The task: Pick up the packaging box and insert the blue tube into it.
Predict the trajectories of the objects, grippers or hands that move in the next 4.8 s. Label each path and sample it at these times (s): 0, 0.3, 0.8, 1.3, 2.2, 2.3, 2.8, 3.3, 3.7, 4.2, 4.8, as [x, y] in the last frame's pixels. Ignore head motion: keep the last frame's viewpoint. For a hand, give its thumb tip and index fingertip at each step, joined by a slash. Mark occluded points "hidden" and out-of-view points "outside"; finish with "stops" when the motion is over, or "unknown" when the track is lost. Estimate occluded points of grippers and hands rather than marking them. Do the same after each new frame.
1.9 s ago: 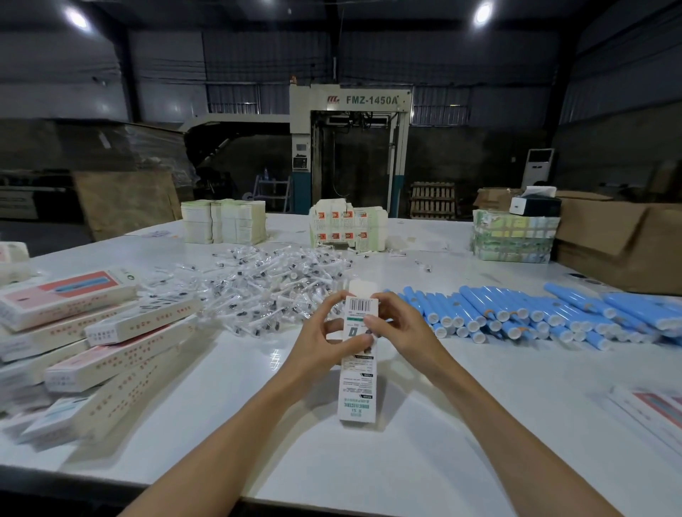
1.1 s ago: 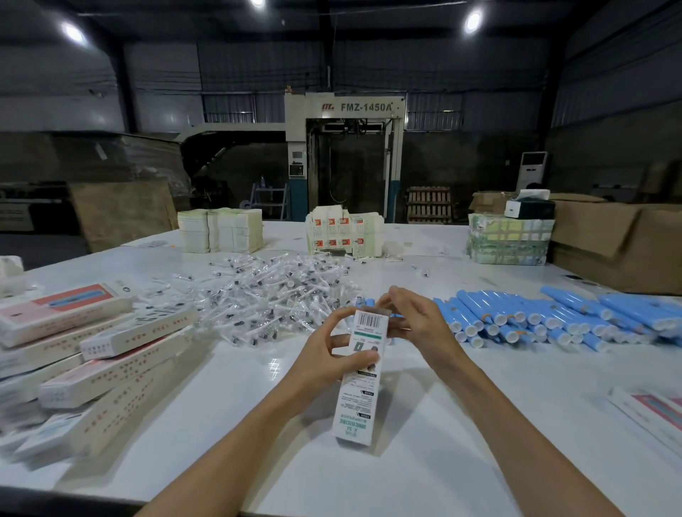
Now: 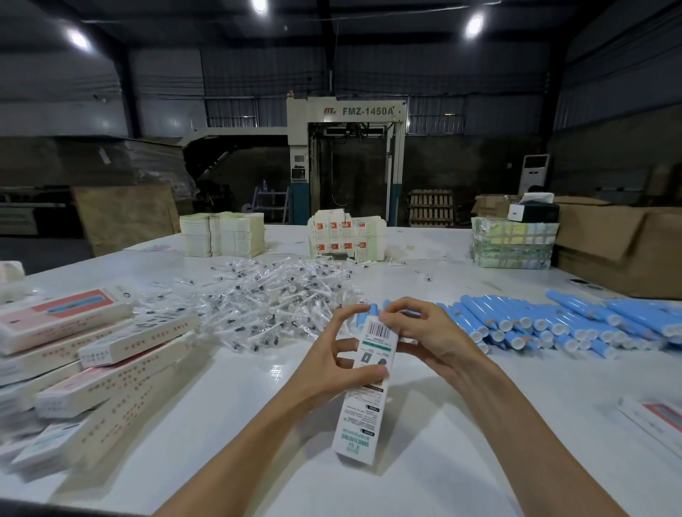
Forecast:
white printed packaging box: [365, 390] [362, 376] [364, 387] [366, 391] [380, 368] [386, 369] [540, 344] outside outside outside hidden
white printed packaging box: [140, 337] [140, 337] [140, 337] [140, 337] [140, 337] [140, 337] [140, 337] [140, 337] [140, 337] [140, 337] [111, 346]
left hand: [383, 370]/[366, 308] [376, 352]/[354, 305] [350, 324]/[351, 311] [351, 328]/[357, 316] [349, 325]/[350, 321] [354, 328]/[352, 321] [370, 364]/[383, 346] [364, 373]/[382, 379] [365, 375]/[382, 380] [367, 376]/[362, 371] [188, 309]/[171, 302]
right hand: [378, 318]/[384, 320] [371, 317]/[364, 308] [367, 321]/[369, 307] [368, 327]/[371, 320] [380, 324]/[361, 340] [387, 329]/[359, 349] [532, 333]/[539, 342] outside outside [379, 324]/[387, 344] [367, 344]/[377, 365]

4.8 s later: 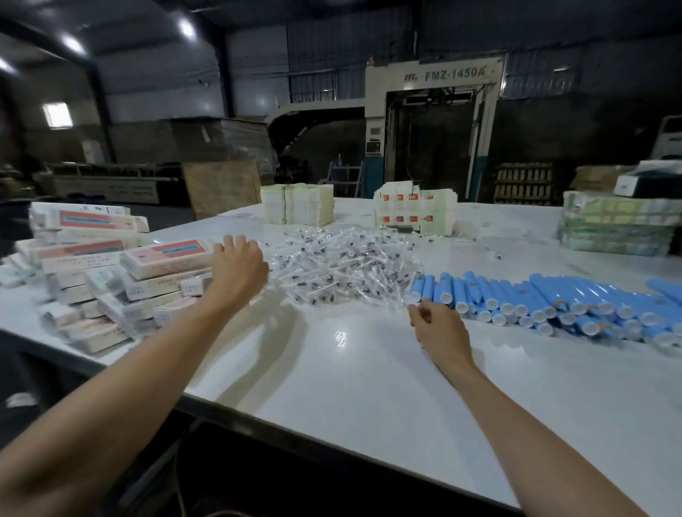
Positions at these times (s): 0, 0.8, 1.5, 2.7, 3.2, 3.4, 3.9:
white printed packaging box: [202, 282] [365, 271] [394, 316] [396, 318] [397, 326] [398, 330] [386, 318]
blue tube with white cap: hidden hidden hidden [470, 319] [451, 232] [448, 252] hidden
left hand: [258, 260]/[246, 254] [362, 297]/[350, 258] [404, 292]/[403, 302] [402, 296]/[409, 293] [412, 303]/[419, 292] [416, 306]/[423, 297] [401, 295]/[406, 291]
right hand: [414, 308]/[422, 329] [399, 283]/[398, 286] [458, 295]/[460, 288] [486, 330]/[488, 336] [446, 228]/[475, 210] [442, 244]/[466, 213] [431, 259]/[429, 266]

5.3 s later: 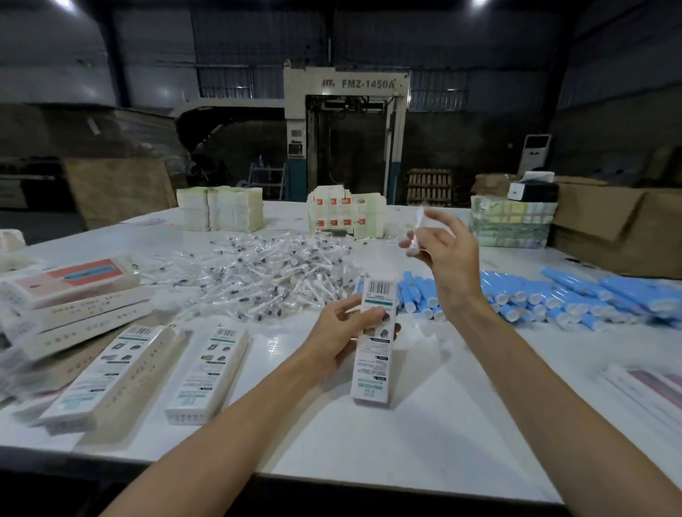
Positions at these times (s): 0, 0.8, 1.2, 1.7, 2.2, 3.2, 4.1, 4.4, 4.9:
white printed packaging box: [375, 340] [376, 340] [375, 339] [376, 340] [373, 334] [380, 356] [377, 357] [376, 359] [377, 368]
applicator in clear wrapper: [416, 231] [385, 265] [384, 272] hidden hidden hidden hidden hidden hidden
left hand: [384, 313]/[386, 301] [387, 312]/[388, 298] [388, 310]/[387, 296] [386, 312]/[388, 298] [382, 306]/[377, 287] [391, 321]/[384, 288] [391, 324]/[374, 290] [390, 326]/[377, 283] [393, 337]/[389, 298]
right hand: [417, 231]/[424, 214] [388, 265]/[380, 252] [390, 263]/[382, 260] [378, 267]/[383, 269] [384, 287]/[387, 270] [401, 287]/[396, 284] [393, 292]/[391, 295] [389, 293]/[388, 295] [392, 306]/[406, 306]

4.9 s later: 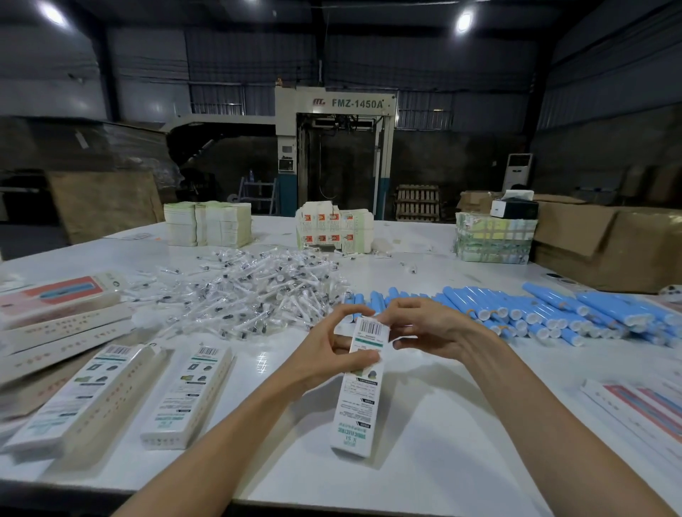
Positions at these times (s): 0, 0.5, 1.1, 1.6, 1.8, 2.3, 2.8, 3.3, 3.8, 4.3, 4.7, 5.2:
white printed packaging box: [360, 386] [361, 381] [357, 387] [362, 380] [360, 383] [359, 394] [357, 382] [354, 379] [347, 382] [349, 382] [347, 385] [347, 388]
left hand: [375, 354]/[372, 315] [373, 346]/[363, 310] [370, 350]/[365, 322] [372, 342]/[359, 308] [374, 342]/[363, 310] [375, 355]/[366, 319] [383, 342]/[389, 347] [374, 325]/[389, 342] [375, 329]/[387, 335] [378, 342]/[384, 336] [379, 348]/[376, 337] [378, 350]/[379, 336]
right hand: [374, 324]/[388, 323] [374, 319]/[372, 324] [373, 323]/[374, 332] [373, 322]/[368, 316] [381, 318]/[372, 320] [372, 327]/[374, 334] [375, 318]/[371, 318] [380, 318]/[375, 318] [380, 324]/[377, 323] [376, 311]/[373, 321] [371, 318]/[369, 322] [370, 321]/[376, 328]

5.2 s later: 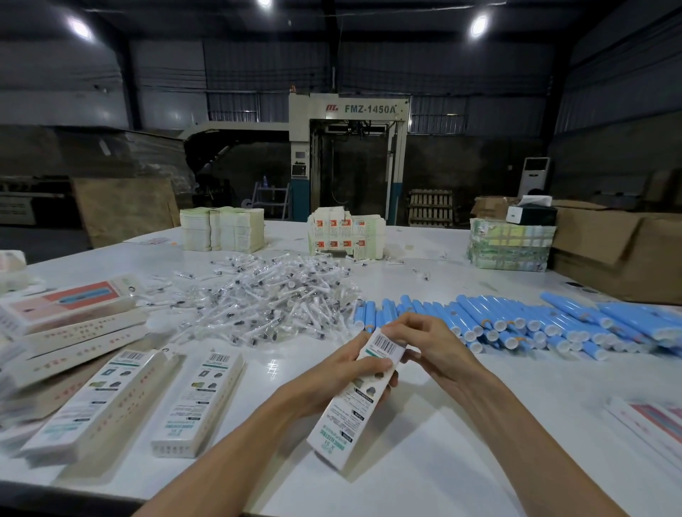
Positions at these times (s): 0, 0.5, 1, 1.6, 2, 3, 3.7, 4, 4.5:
white printed packaging box: [357, 399] [354, 393] [357, 388] [457, 365] [662, 393] [674, 408] [674, 408] hidden hidden
white printed packaging box: [198, 401] [198, 401] [198, 401] [198, 401] [198, 401] [200, 402] [317, 347] [332, 343] [334, 353]
blue tube with white cap: hidden hidden hidden hidden hidden hidden [407, 304] [387, 311] [391, 287]
left hand: [390, 361]/[391, 346] [378, 345]/[372, 325] [376, 333]/[370, 329] [412, 333]/[399, 312] [328, 372]/[319, 353] [225, 357]/[182, 394] [329, 316]/[330, 322] [334, 321]/[343, 320] [341, 328]/[344, 322]
right hand: [381, 331]/[387, 339] [374, 331]/[366, 327] [378, 328]/[377, 334] [461, 332]/[438, 344] [651, 393]/[673, 382] [385, 331]/[386, 337] [390, 321]/[391, 310] [381, 306]/[390, 307] [395, 290]/[395, 283]

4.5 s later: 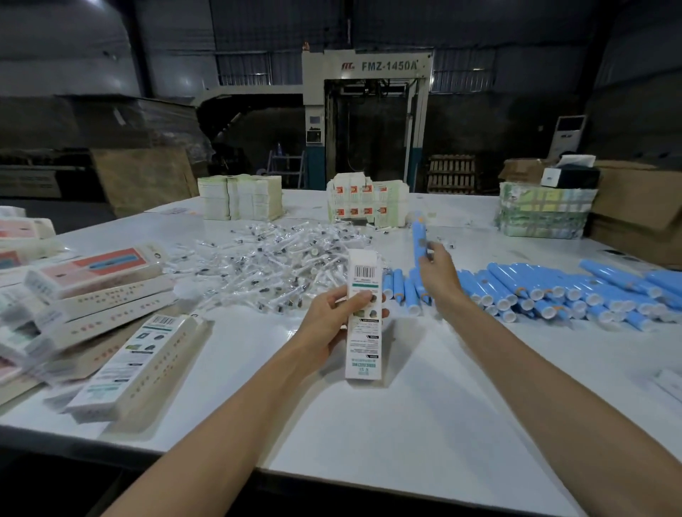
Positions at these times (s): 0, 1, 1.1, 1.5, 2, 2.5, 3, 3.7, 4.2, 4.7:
white printed packaging box: [364, 320] [367, 338] [354, 326] [312, 313] [358, 311] [375, 325] [376, 323] [381, 329] [386, 351] [383, 349]
applicator in clear wrapper: hidden hidden hidden hidden [391, 264] [391, 224] [382, 257] hidden hidden hidden
left hand: [370, 295]/[373, 289] [378, 306]/[385, 308] [362, 298]/[369, 303] [312, 284]/[328, 291] [358, 289]/[359, 282] [376, 302]/[378, 290] [377, 297]/[382, 284] [384, 297]/[368, 255] [392, 314]/[387, 277] [391, 313]/[385, 279]
right hand: [424, 256]/[424, 250] [378, 282]/[374, 282] [382, 268]/[376, 267] [335, 300]/[333, 292] [395, 268]/[390, 267] [384, 227]/[394, 205] [383, 256]/[377, 255] [386, 283]/[384, 266] [408, 273]/[405, 265] [416, 260]/[397, 272]

